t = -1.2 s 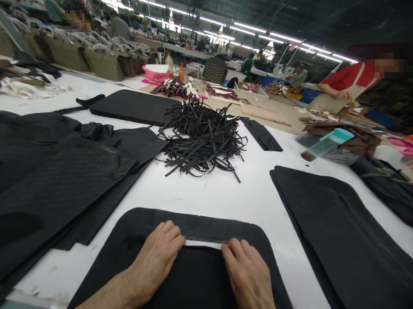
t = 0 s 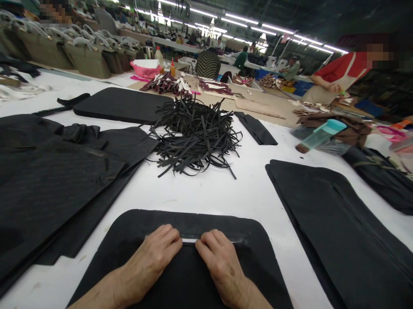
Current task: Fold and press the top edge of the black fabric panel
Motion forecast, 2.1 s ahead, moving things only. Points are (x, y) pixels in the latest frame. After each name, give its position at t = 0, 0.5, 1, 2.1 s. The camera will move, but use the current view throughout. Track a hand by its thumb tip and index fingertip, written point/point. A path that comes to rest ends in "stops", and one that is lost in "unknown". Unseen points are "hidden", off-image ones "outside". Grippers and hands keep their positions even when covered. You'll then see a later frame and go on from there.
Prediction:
left hand: (177, 248)/(185, 250) (177, 257)/(190, 243) (178, 265)/(190, 245) (212, 258)/(234, 245)
right hand: (201, 250)/(194, 248) (199, 254)/(191, 247) (225, 259)/(217, 251) (259, 252)/(246, 248)

